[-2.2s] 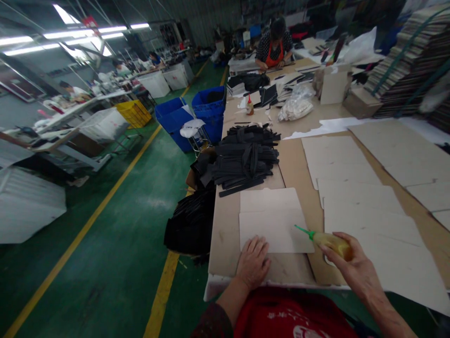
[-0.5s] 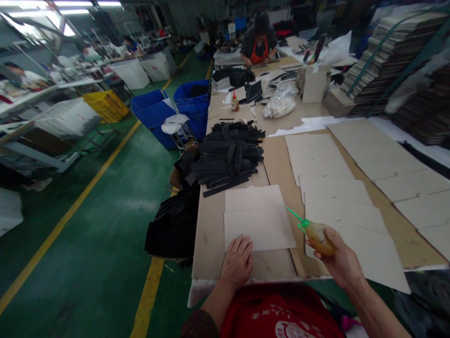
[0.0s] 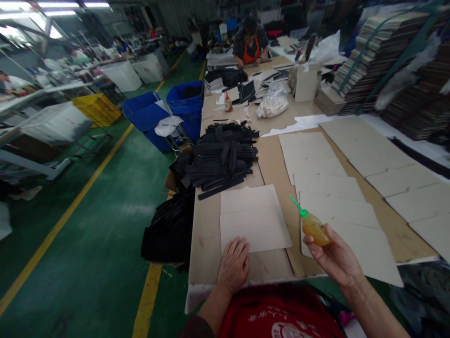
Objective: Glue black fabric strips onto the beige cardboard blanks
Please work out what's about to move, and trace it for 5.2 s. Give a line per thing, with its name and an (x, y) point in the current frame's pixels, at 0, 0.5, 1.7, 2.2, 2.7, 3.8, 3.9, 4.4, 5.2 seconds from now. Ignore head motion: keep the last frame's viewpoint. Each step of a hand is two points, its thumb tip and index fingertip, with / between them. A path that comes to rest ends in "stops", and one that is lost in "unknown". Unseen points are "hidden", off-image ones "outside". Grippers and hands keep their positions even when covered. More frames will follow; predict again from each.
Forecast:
glue bottle with green nozzle: (314, 228) (335, 229) (387, 227) (357, 231) (303, 238) (294, 235) (293, 236) (289, 232) (288, 230)
right hand: (323, 227)/(311, 223) (342, 225)/(316, 224) (402, 225)/(381, 213) (378, 231)/(357, 223) (297, 237)/(302, 230) (294, 239)/(298, 230) (293, 240)/(295, 231) (287, 233)/(288, 229) (296, 232)/(289, 229)

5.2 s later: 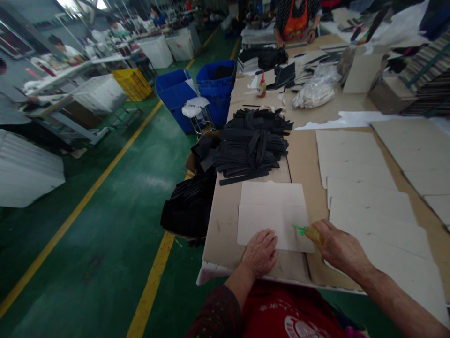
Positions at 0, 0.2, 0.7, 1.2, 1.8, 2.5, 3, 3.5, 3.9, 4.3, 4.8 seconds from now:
glue bottle with green nozzle: (313, 234) (313, 235) (312, 230) (311, 234) (294, 225) (268, 225) (267, 223) (271, 221) (269, 197) (265, 194) (265, 196)
left hand: (276, 254)/(279, 239) (276, 253)/(279, 239) (276, 254)/(279, 239) (277, 254)/(279, 239) (265, 252)/(269, 242) (248, 240)/(250, 232) (247, 240)/(249, 233) (242, 241)/(247, 232) (243, 212)/(249, 205) stops
right hand: (323, 238)/(315, 233) (322, 239)/(315, 235) (321, 234)/(315, 231) (312, 236)/(314, 234) (290, 225)/(295, 224) (269, 227)/(271, 225) (270, 224)/(270, 223) (266, 224)/(273, 222) (265, 199)/(272, 198) (264, 195)/(267, 193) (264, 197)/(267, 196)

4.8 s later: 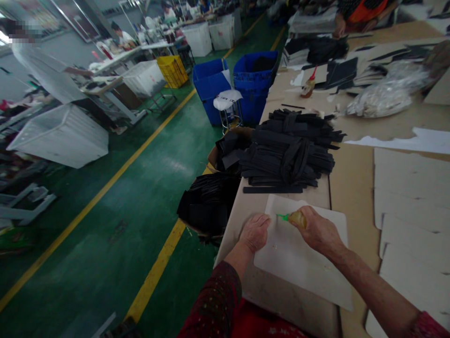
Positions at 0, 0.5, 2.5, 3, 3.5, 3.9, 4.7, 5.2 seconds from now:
glue bottle with green nozzle: (296, 219) (300, 218) (347, 239) (428, 300) outside outside outside outside
left hand: (265, 229)/(273, 221) (265, 229)/(272, 221) (262, 227)/(271, 220) (261, 223)/(265, 221) (263, 218)/(267, 215) (362, 326)/(379, 327) outside/(382, 329) outside/(383, 330)
right hand: (295, 220)/(299, 219) (300, 220)/(304, 219) (350, 243)/(352, 244) unknown

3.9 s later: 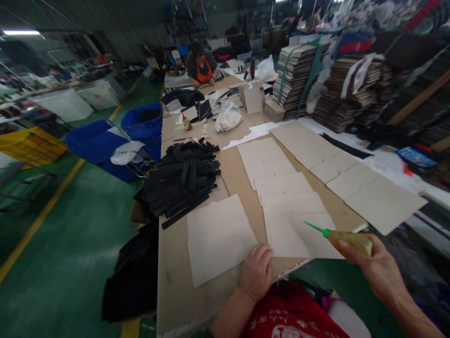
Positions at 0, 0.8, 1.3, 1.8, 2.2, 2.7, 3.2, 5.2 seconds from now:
glue bottle with green nozzle: (347, 240) (301, 237) (303, 238) (302, 235) (311, 235) (355, 244) (348, 241) (334, 208)
left hand: (266, 261)/(273, 252) (285, 267)/(285, 250) (286, 267)/(286, 251) (286, 267)/(285, 251) (285, 265)/(285, 251) (279, 263)/(283, 250) stops
right hand: (340, 240)/(350, 241) (301, 237)/(303, 237) (306, 239)/(306, 239) (306, 237)/(306, 236) (308, 235)/(314, 235) (350, 243)/(357, 245) (348, 242)/(349, 242) (333, 209)/(336, 209)

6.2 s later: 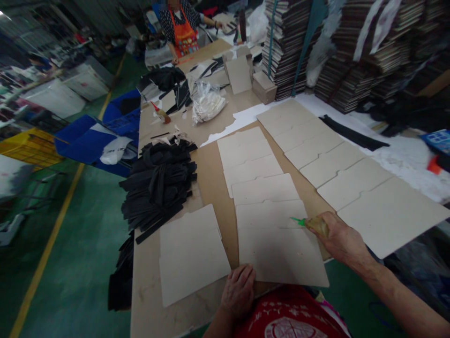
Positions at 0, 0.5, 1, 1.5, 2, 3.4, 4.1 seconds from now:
glue bottle with green nozzle: (314, 224) (318, 226) (274, 229) (267, 230) (270, 228) (268, 201) (258, 198)
left hand: (248, 285)/(256, 271) (249, 279)/(256, 267) (247, 244)/(250, 232) (248, 243)/(251, 232) (247, 244)/(251, 232) (243, 218)/(246, 207) (244, 219)/(247, 207)
right hand: (310, 226)/(318, 224) (308, 226)/(318, 226) (271, 231)/(278, 228) (268, 232)/(271, 231) (275, 228)/(273, 228) (264, 202)/(272, 200) (262, 197)/(261, 197)

